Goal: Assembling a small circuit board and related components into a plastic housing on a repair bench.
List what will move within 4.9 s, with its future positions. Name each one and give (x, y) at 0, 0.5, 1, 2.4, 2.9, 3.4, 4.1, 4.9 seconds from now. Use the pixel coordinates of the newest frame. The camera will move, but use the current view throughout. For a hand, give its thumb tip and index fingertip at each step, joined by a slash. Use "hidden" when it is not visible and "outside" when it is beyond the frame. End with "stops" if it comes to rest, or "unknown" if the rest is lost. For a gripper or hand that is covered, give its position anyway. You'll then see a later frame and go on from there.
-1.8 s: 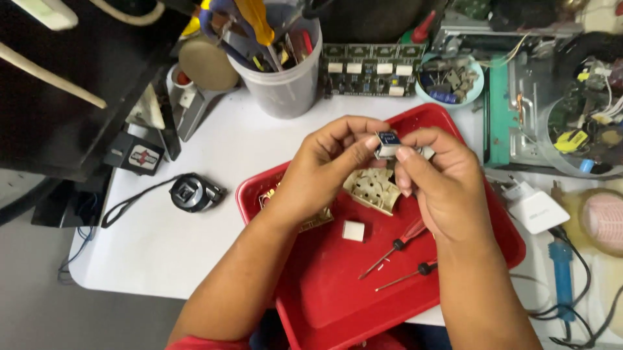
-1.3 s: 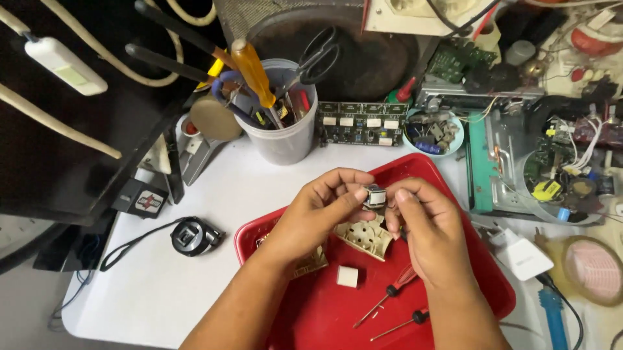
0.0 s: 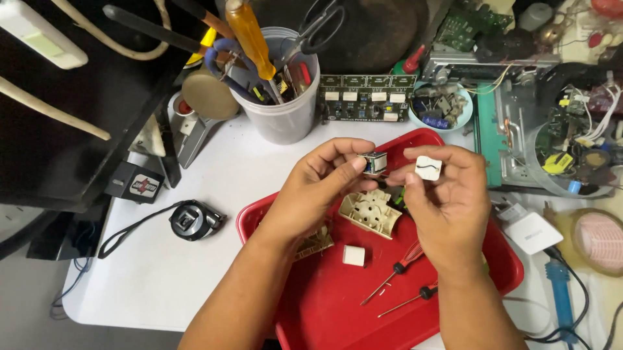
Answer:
small blue circuit board module: (375, 162) (374, 163) (371, 161) (371, 160) (372, 158) (374, 155) (374, 160) (350, 138)
white square cover with black wire: (428, 168) (421, 173) (409, 173) (414, 172) (422, 166) (429, 163) (421, 171) (417, 171)
left hand: (360, 163)/(372, 148) (359, 161)/(371, 148) (356, 159)/(370, 145) (356, 157)/(370, 144) (357, 157)/(371, 143) (358, 153)/(371, 140) (359, 156)/(373, 145) (335, 137)/(351, 138)
right hand: (410, 175)/(428, 156) (403, 177)/(406, 160) (393, 181)/(415, 163) (397, 181)/(431, 172) (409, 174)/(432, 162) (420, 170)/(427, 158) (412, 177)/(415, 161) (402, 174)/(405, 157)

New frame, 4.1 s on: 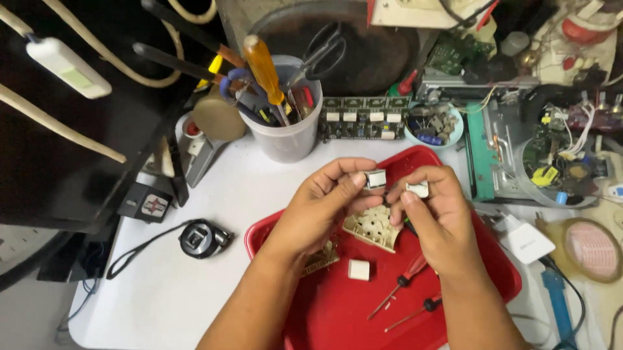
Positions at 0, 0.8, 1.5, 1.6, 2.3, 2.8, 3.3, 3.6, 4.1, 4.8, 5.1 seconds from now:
small blue circuit board module: (374, 179) (351, 159) (344, 161) (344, 162) (361, 173) (356, 170) (364, 175) (377, 185) (374, 181) stops
white square cover with black wire: (418, 189) (414, 188) (414, 188) (415, 187) (419, 186) (414, 184) (424, 197) (422, 198) (411, 190) (414, 197) (409, 199)
left hand: (360, 176)/(372, 165) (337, 159)/(352, 159) (332, 162)/(349, 172) (333, 161)/(349, 172) (350, 172)/(375, 168) (347, 172)/(370, 174) (352, 174)/(376, 169) (367, 187)/(387, 167) (366, 184)/(381, 160) (363, 186)/(380, 162) (361, 189)/(380, 164)
right hand: (409, 194)/(412, 179) (401, 191)/(402, 176) (402, 191)/(402, 179) (403, 190)/(403, 180) (407, 187)/(405, 182) (411, 182)/(408, 181) (410, 192)/(415, 176) (403, 186)/(396, 168) (392, 188)/(388, 177) (394, 189)/(391, 181) (392, 190)/(394, 175)

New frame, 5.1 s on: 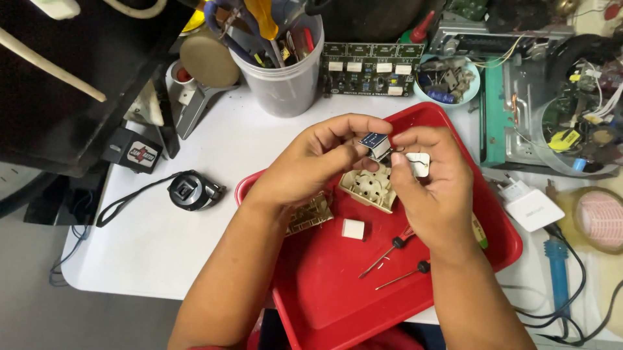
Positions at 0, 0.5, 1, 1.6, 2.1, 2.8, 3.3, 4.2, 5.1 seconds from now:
small blue circuit board module: (377, 146) (381, 141) (386, 144) (388, 139) (392, 146) (391, 148) (393, 149) (394, 146) (392, 139)
white square cover with black wire: (418, 164) (424, 163) (429, 163) (432, 159) hidden hidden (433, 155) stops
left hand: (364, 151)/(388, 123) (368, 145)/(383, 126) (379, 152)/(387, 128) (387, 157)/(386, 129) (392, 159)/(389, 134) (391, 164)/(381, 138) (395, 171)/(384, 140) (388, 158)/(395, 132) (388, 156)/(391, 129)
right hand: (399, 153)/(402, 136) (406, 149)/(400, 135) (408, 145)/(402, 137) (405, 149)/(401, 147) (415, 143)/(401, 139) (409, 148)/(397, 145) (409, 145)/(405, 145) (412, 146)/(411, 147) (406, 143)/(405, 142)

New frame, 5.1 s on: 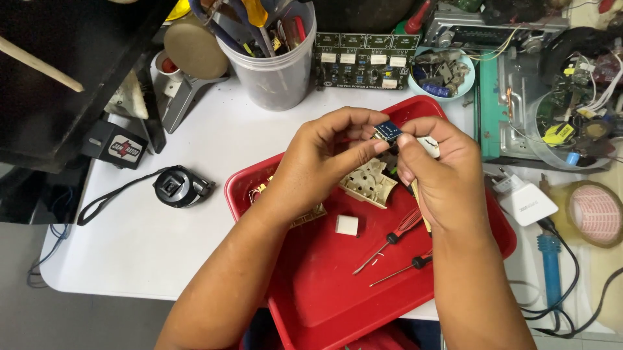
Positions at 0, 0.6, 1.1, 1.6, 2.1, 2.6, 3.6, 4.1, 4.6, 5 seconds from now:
white square cover with black wire: (428, 147) (429, 148) (431, 148) (430, 144) (429, 149) (433, 148) (442, 147) (445, 146) hidden hidden
tiny dark green circuit board: hidden hidden (399, 142) (401, 142) (398, 137) (395, 133) (401, 135) (404, 134) (415, 130) (413, 133)
left hand: (384, 149)/(387, 121) (374, 138)/(391, 117) (375, 139)/(392, 110) (375, 140)/(396, 117) (373, 137)/(387, 112) (368, 136)/(385, 109) (372, 136)/(391, 113) (370, 139)/(390, 113) (367, 135)/(387, 110) (365, 135)/(385, 108)
right hand: (402, 136)/(401, 135) (403, 142)/(402, 143) (406, 144)/(405, 140) (408, 144)/(405, 142) (399, 137)/(396, 135) (405, 137)/(400, 134) (412, 134)/(415, 141) (418, 132)/(420, 141) (427, 129)/(426, 131) (425, 131)/(423, 132)

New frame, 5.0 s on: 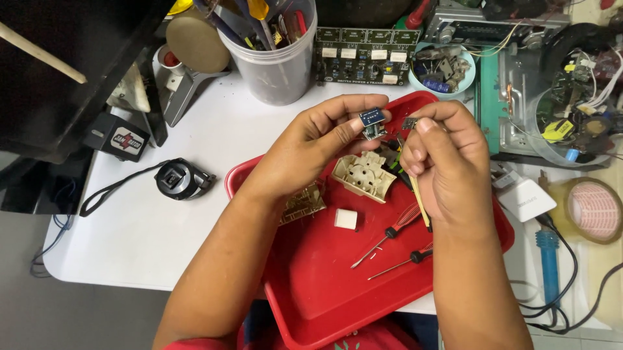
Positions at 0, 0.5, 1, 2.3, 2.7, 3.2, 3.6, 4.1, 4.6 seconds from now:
small blue circuit board module: (373, 123) (372, 123) (372, 115) (361, 107) (364, 106) (362, 102) (365, 105) (374, 116) (377, 111)
white square cover with black wire: hidden hidden hidden hidden (397, 160) (413, 150) (418, 133) (422, 128) (418, 125)
tiny dark green circuit board: (410, 123) (408, 124) (407, 128) (401, 132) (365, 154) hidden hidden hidden hidden
left hand: (362, 124)/(383, 99) (363, 125)/(383, 98) (358, 119)/(377, 100) (348, 108)/(372, 93) (349, 111)/(363, 88) (348, 111)/(361, 84) (351, 112)/(365, 86) (363, 126)/(371, 100) (372, 129)/(368, 87)
right hand: (422, 121)/(419, 122) (420, 124)/(419, 123) (420, 126)/(417, 127) (413, 130)/(405, 131) (367, 156)/(363, 150) (391, 141)/(377, 131) (411, 142)/(413, 126) (416, 141)/(409, 119) (417, 129)/(412, 110)

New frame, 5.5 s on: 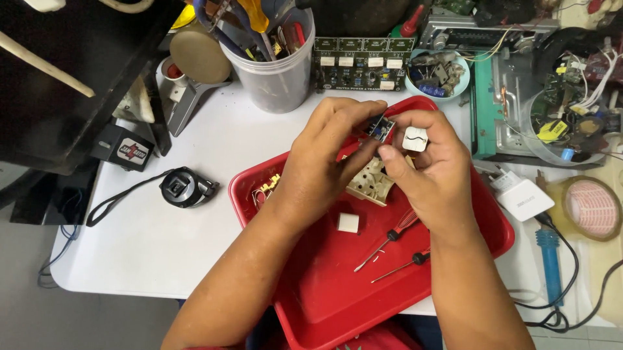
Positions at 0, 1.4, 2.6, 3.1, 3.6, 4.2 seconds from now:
left hand: (377, 139)/(381, 107) (377, 142)/(379, 106) (363, 128)/(378, 103) (363, 129)/(377, 106) (363, 127)/(378, 108) (371, 134)/(376, 108)
right hand: (383, 147)/(394, 126) (402, 142)/(406, 114) (390, 152)/(391, 130) (398, 152)/(395, 126) (413, 139)/(431, 114) (402, 140)/(398, 126)

